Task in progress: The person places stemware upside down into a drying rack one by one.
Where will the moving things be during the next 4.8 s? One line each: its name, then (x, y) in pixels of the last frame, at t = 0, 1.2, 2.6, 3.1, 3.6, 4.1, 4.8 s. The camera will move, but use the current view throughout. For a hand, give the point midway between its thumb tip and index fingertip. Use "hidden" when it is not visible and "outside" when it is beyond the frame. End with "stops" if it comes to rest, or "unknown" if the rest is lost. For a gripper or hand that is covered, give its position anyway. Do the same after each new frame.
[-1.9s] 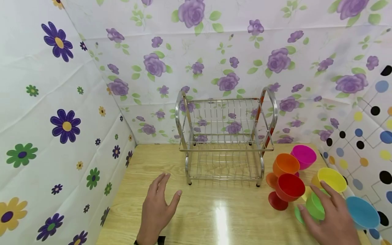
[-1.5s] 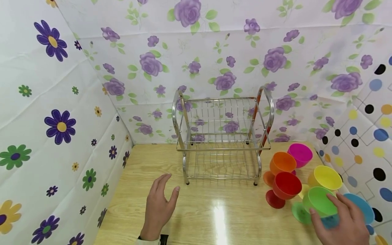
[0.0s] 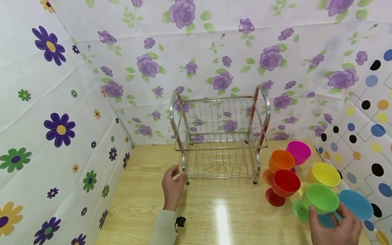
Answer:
green plastic goblet: (317, 201) (316, 200) (320, 198) (311, 194) (291, 195) (264, 202) (242, 203)
left hand: (181, 167) (182, 165) (181, 165) (179, 166) (188, 175) (208, 183) (226, 195)
right hand: (323, 205) (316, 201) (322, 200) (312, 195) (292, 196) (265, 202) (243, 202)

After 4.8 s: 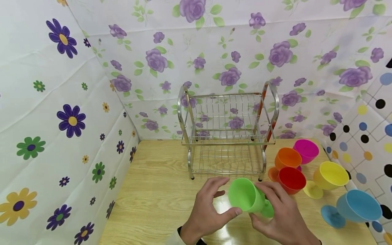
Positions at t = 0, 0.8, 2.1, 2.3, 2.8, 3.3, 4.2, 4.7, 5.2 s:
green plastic goblet: (249, 198) (245, 199) (243, 187) (242, 186) (243, 188) (245, 193) (246, 189) (248, 173) (244, 150)
left hand: (232, 190) (236, 194) (222, 189) (220, 189) (219, 191) (220, 194) (219, 191) (202, 177) (188, 165)
right hand: (249, 198) (238, 200) (251, 195) (250, 192) (251, 187) (249, 188) (248, 185) (250, 171) (245, 148)

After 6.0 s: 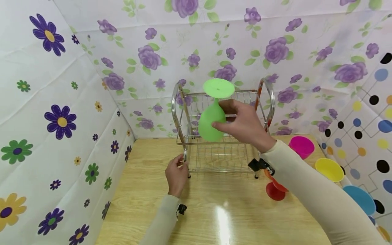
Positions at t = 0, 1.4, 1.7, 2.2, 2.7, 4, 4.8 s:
green plastic goblet: (213, 118) (195, 117) stops
right hand: (212, 115) (193, 117) (193, 117) (199, 117) (222, 119) (288, 157) (293, 173)

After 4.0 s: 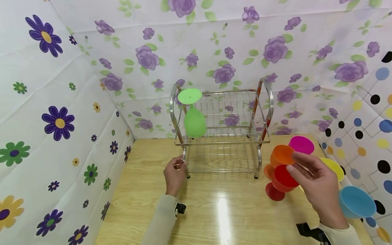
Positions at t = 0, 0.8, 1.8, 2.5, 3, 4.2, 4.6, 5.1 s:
red plastic goblet: (282, 181) (282, 181) (283, 183) (281, 186) (275, 187) (238, 194) (232, 199) (228, 201)
left hand: (183, 157) (183, 158) (183, 159) (183, 159) (184, 160) (222, 179) (226, 181) (225, 183)
right hand: (287, 157) (293, 173) (284, 177) (284, 175) (273, 173) (235, 185) (229, 190) (227, 191)

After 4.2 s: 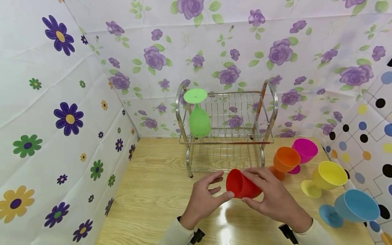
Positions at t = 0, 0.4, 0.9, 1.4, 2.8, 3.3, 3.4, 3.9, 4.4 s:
red plastic goblet: (244, 185) (241, 188) (239, 190) (239, 188) (240, 183) (244, 187) (244, 187) (243, 184) (246, 176)
left hand: (225, 179) (229, 181) (229, 182) (226, 180) (216, 183) (220, 186) (221, 186) (219, 184) (212, 182)
right hand: (239, 185) (233, 189) (230, 190) (229, 189) (245, 185) (245, 184) (246, 183) (244, 181) (248, 175)

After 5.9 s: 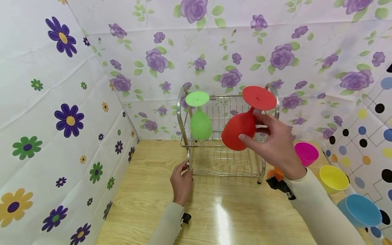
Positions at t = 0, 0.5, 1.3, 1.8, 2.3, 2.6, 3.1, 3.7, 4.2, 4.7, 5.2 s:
red plastic goblet: (243, 126) (231, 115) (226, 120) stops
right hand: (241, 124) (228, 113) (224, 120) (223, 120) (227, 120) (238, 122) (268, 141) (321, 174) (364, 203) (370, 214) (358, 211)

